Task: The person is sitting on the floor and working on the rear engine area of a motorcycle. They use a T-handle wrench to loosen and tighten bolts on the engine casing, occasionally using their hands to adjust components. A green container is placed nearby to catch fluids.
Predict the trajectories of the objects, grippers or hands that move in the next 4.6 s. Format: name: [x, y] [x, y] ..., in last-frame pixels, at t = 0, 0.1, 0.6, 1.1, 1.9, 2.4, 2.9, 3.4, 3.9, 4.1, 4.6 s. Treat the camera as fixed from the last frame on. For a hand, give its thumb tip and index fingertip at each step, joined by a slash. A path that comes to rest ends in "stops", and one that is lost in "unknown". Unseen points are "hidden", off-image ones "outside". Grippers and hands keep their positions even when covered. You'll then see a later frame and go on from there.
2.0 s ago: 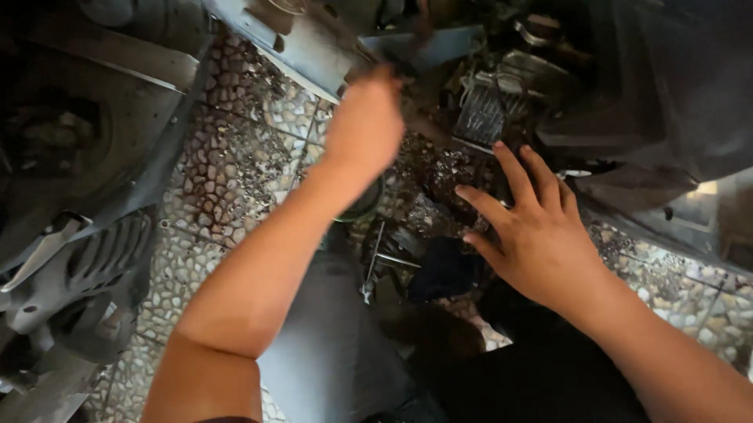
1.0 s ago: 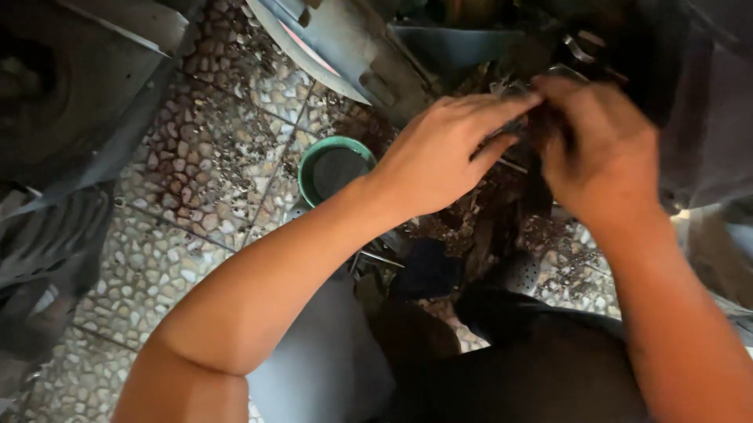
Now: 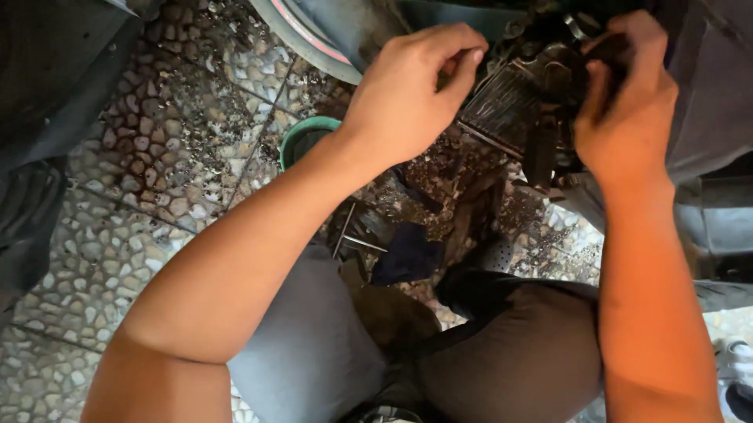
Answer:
left hand: [478, 55]/[480, 44] [479, 55]/[480, 44] [488, 57]/[490, 51] [483, 60]/[484, 53] [467, 45]/[469, 41] [409, 59]/[413, 49] [440, 91]/[440, 81] [407, 55]/[414, 57] [409, 45]/[419, 46] [418, 48]/[428, 49] [413, 45]/[421, 46]
right hand: [613, 65]/[627, 34] [642, 80]/[650, 53] [635, 99]/[633, 90] [646, 113]/[644, 99] [449, 307]/[431, 288] [409, 216]/[391, 200] [387, 195]/[396, 186] [428, 180]/[440, 171] [453, 164]/[461, 158] [455, 161]/[463, 155] [467, 165]/[476, 162]

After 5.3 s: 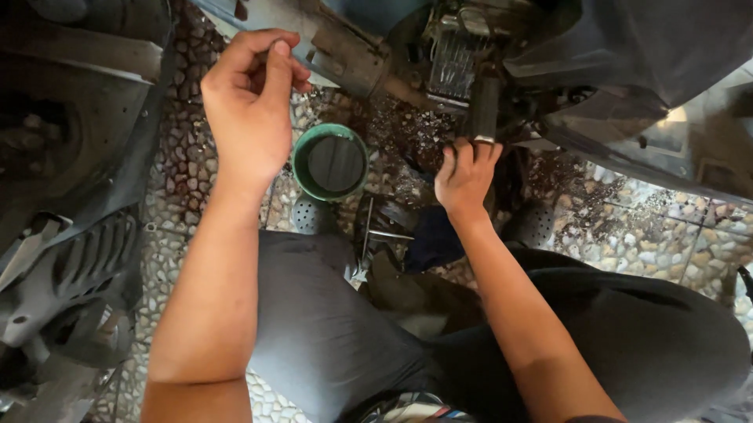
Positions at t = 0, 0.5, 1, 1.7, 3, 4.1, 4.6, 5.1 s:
metal T-handle wrench: [391, 235] [391, 235] [391, 235] [391, 235] [391, 235] [391, 235] [403, 214] [405, 184]
left hand: [281, 44]/[294, 43] [282, 45]/[296, 46] [279, 47]/[293, 44] [287, 48]/[299, 45] [285, 48]/[295, 51] [329, 40]/[334, 36] [292, 40]/[304, 37] [344, 87]/[349, 78]
right hand: [449, 145]/[457, 138] [428, 148]/[437, 142] [423, 155]/[430, 154] [394, 154]/[404, 150] [458, 146]/[460, 151] [400, 238]/[398, 227] [412, 223]/[413, 212] [411, 194]/[410, 185]

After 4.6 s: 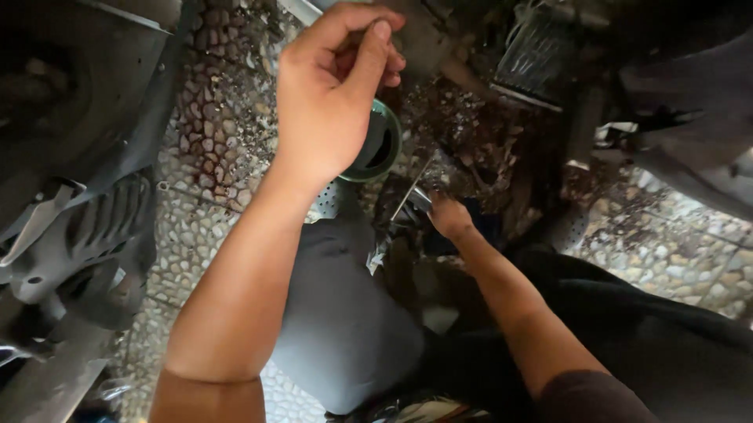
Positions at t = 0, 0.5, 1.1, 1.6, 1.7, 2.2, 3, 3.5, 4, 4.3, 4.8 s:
metal T-handle wrench: [428, 200] [470, 193] [505, 196] [490, 194] [496, 195] [493, 160] [509, 64] [516, 49] [518, 58] [539, 69] [540, 128]
left hand: [382, 27]/[396, 23] [427, 87]/[430, 73] [500, 297]/[487, 245] [478, 273]/[475, 261] [470, 275]/[467, 267] [441, 249]/[451, 251] [412, 198]/[421, 202] [444, 190]/[435, 195] [455, 193]/[468, 185] [492, 174]/[501, 151] [492, 168]/[483, 136]
right hand: [433, 207]/[435, 195] [460, 198]/[459, 187] [490, 236]/[461, 212] [485, 201]/[481, 176] [495, 183]/[491, 163] [518, 99]/[503, 85] [493, 94]/[470, 83] [498, 87]/[475, 81] [503, 83]/[482, 73] [492, 115]/[445, 133] [508, 138]/[478, 186]

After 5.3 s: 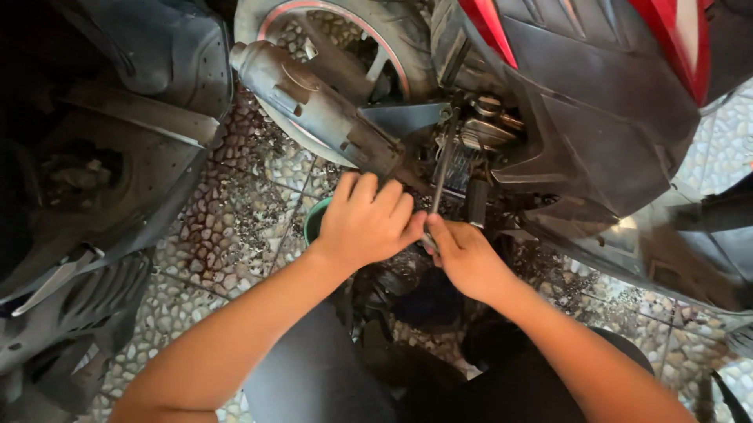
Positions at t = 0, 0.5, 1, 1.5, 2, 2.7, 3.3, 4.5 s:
metal T-handle wrench: [439, 192] [435, 184] [446, 189] [440, 186] [441, 172] [438, 188] [428, 183] [445, 193]
left hand: [420, 213]/[400, 209] [395, 201]/[386, 236] [424, 219]/[420, 261] [460, 234]/[441, 184] [429, 219]/[439, 199] [417, 236]/[426, 217] [419, 227]/[417, 246] [448, 276]/[444, 268]
right hand: [437, 215]/[436, 249] [433, 228]/[439, 219] [462, 178]/[450, 177] [436, 187]/[422, 186] [433, 183]/[423, 181] [435, 178]/[428, 183] [437, 170]/[418, 168] [447, 170]/[438, 172]

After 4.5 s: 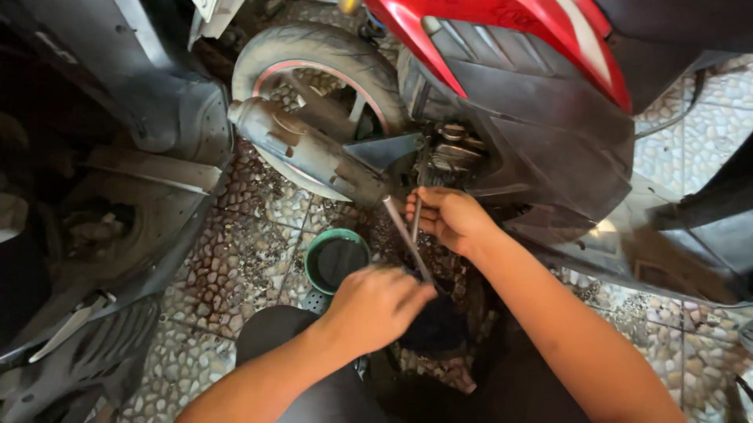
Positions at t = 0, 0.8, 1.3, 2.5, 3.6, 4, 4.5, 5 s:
left hand: [422, 279]/[420, 274] [427, 282]/[404, 224] [412, 235]/[403, 239] [424, 297]/[430, 278] [417, 274]/[419, 246] [416, 251]/[434, 275] [407, 265]/[401, 236] [419, 274]/[452, 280]
right hand: [421, 190]/[414, 192] [412, 193]/[409, 193] [421, 182]/[408, 179] [422, 180]/[415, 179] [424, 177]/[414, 174] [419, 179]/[409, 172] [421, 173]/[413, 170] [415, 175]/[404, 175]

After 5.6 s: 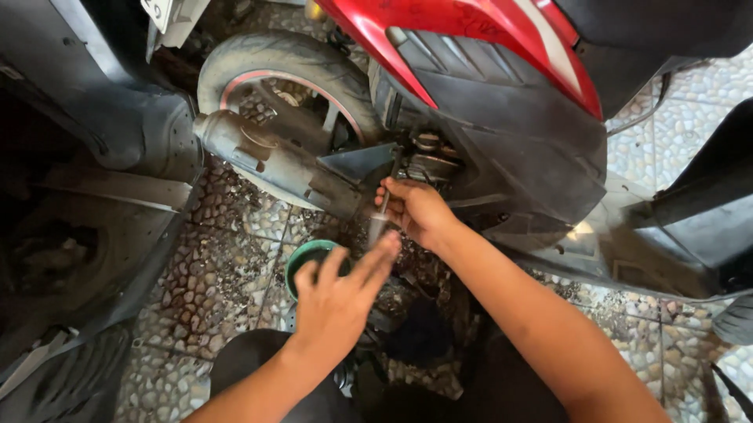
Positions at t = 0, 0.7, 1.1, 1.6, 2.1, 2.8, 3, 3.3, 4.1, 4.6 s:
metal T-handle wrench: [385, 204] [382, 217] [364, 208] [370, 219] [374, 212] [382, 220] [389, 221] [382, 226] stops
left hand: [362, 284]/[389, 246] [405, 305]/[414, 271] [357, 236]/[366, 224] [342, 256]/[336, 221] [410, 289]/[405, 236] [410, 296]/[413, 248] [360, 276]/[326, 233] [412, 336]/[424, 273] [365, 295]/[379, 245] [370, 317]/[403, 265]

